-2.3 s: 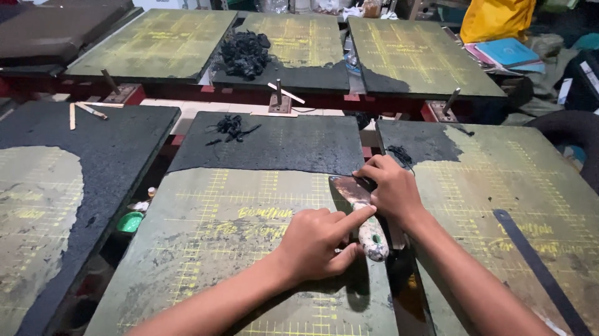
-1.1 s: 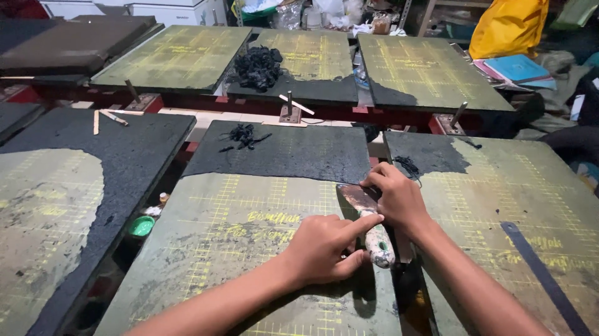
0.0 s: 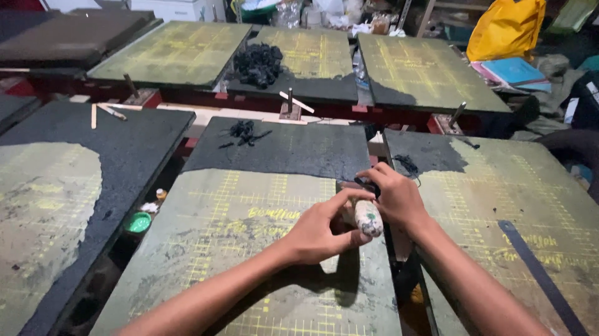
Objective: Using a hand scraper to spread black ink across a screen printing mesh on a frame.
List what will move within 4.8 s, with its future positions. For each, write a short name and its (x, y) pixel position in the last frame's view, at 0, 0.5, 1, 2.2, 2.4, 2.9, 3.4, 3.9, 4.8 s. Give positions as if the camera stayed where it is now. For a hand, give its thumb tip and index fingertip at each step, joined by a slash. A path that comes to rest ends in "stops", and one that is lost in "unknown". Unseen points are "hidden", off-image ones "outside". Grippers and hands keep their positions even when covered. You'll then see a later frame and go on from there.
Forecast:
metal hand scraper with paint-stained white handle: (361, 211) (351, 197) (353, 202) (363, 221) (359, 220) (354, 221) (348, 222) (335, 227) (339, 235)
left hand: (370, 235)/(372, 196) (351, 203)/(357, 184) (366, 217)/(352, 191) (361, 246)/(375, 222) (378, 251)/(369, 222) (353, 250)/(373, 230) (366, 247)/(354, 231) (346, 234)/(342, 233) (347, 243)/(341, 238)
right hand: (362, 195)/(358, 178) (354, 195)/(362, 185) (358, 192)/(356, 186) (363, 195)/(378, 197) (366, 195)/(375, 196) (360, 198)/(368, 194) (357, 199)/(357, 193) (350, 194)/(357, 193) (350, 194)/(356, 192)

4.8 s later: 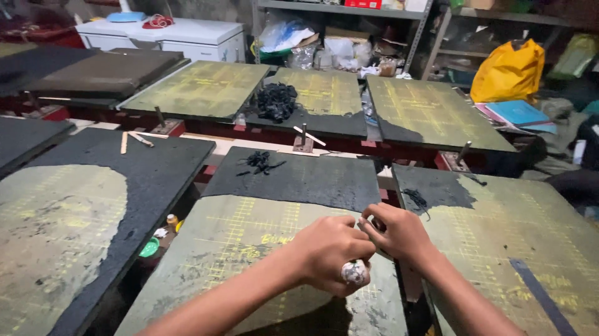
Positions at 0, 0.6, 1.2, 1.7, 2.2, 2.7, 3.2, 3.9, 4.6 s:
metal hand scraper with paint-stained white handle: (352, 261) (318, 236) (301, 195) (269, 204) (264, 239) (261, 239) (251, 222) (227, 219) (223, 210)
left hand: (360, 270)/(354, 265) (338, 239)/(325, 238) (317, 208)/(310, 210) (286, 209)/(286, 218) (283, 262)/(272, 258) (265, 233)/(265, 217) (255, 225)/(249, 216) (244, 206)/(237, 211) (236, 200)/(226, 217)
right hand: (362, 223)/(367, 222) (363, 224)/(365, 220) (363, 224)/(367, 219) (364, 225)/(366, 219) (345, 242)/(369, 259) (269, 296)/(254, 236) (271, 227)/(267, 210) (242, 214)/(247, 216) (239, 209)/(242, 209)

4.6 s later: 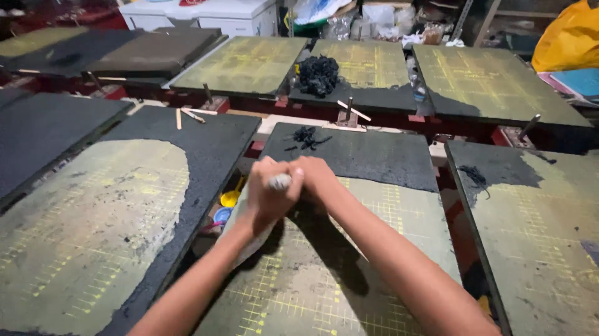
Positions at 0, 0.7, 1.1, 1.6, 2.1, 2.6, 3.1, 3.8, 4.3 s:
metal hand scraper with paint-stained white handle: (282, 182) (243, 165) (287, 120) (307, 123) stops
left hand: (299, 172)/(290, 187) (262, 161)/(252, 176) (246, 162)/(241, 143) (256, 166)/(256, 159) (251, 167)/(254, 159) (248, 154)/(246, 152) (257, 172)/(253, 169) (254, 166)/(251, 167) (258, 162)/(253, 160)
right hand: (292, 182)/(294, 182) (264, 175)/(266, 169) (282, 147)/(285, 150) (289, 142)/(295, 156) (284, 144)/(289, 158) (290, 148)/(292, 164) (284, 150)/(286, 161) (282, 148)/(288, 161) (285, 147)/(292, 159)

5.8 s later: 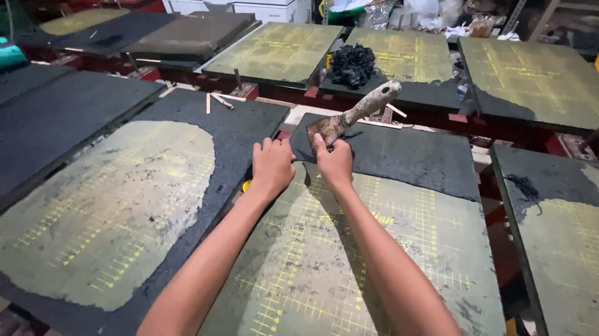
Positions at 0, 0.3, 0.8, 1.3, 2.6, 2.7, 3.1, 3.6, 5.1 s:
left hand: (294, 159)/(283, 153) (290, 160)/(287, 157) (297, 148)/(291, 134) (300, 149)/(290, 153) (303, 161)/(296, 157) (303, 160)/(295, 156) (305, 158)/(295, 155) (307, 157)/(298, 153) (305, 156)/(296, 159)

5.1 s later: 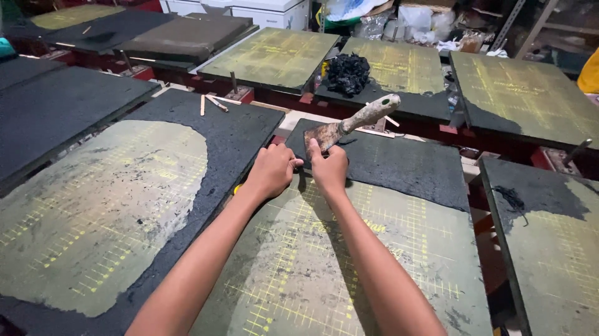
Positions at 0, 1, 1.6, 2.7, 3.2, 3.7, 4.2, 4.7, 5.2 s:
metal hand scraper with paint-stained white handle: (347, 125) (348, 125) (348, 124) (348, 124) (348, 124) (348, 124) (347, 124) (346, 124) (415, 106)
left hand: (300, 162)/(290, 165) (302, 156)/(292, 156) (304, 159)/(293, 157) (302, 161)/(294, 153) (299, 153)/(290, 156) (299, 151)/(284, 160) (296, 153)/(295, 153) (293, 156)/(296, 150) (288, 159)/(296, 149)
right hand: (318, 143)/(318, 162) (317, 143)/(318, 162) (319, 143)/(318, 159) (319, 142)/(319, 161) (321, 141)/(318, 160) (319, 142)/(317, 159) (319, 141)/(318, 160) (316, 141)/(318, 162) (367, 64)/(360, 81)

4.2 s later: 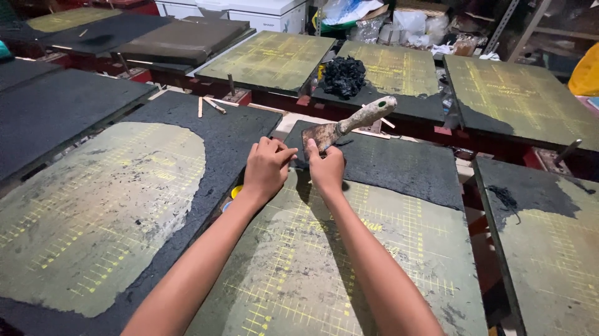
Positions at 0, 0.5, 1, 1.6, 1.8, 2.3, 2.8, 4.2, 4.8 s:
metal hand scraper with paint-stained white handle: (344, 126) (344, 126) (411, 108) (310, 190) (303, 187) (298, 188) (299, 192) (304, 194) (305, 195)
left hand: (294, 155)/(293, 155) (291, 158)/(294, 152) (286, 161)/(294, 151) (298, 168)/(288, 163) (292, 163)/(291, 154) (295, 164)/(287, 160) (294, 159)/(286, 163) (292, 162)/(290, 159) (282, 163)/(291, 155)
right hand: (316, 143)/(316, 162) (314, 143)/(316, 164) (364, 67)/(357, 83) (320, 197)/(320, 187) (321, 187)/(320, 181) (319, 190)/(321, 183) (319, 188)/(320, 184) (324, 193)/(319, 178) (324, 193)/(317, 176)

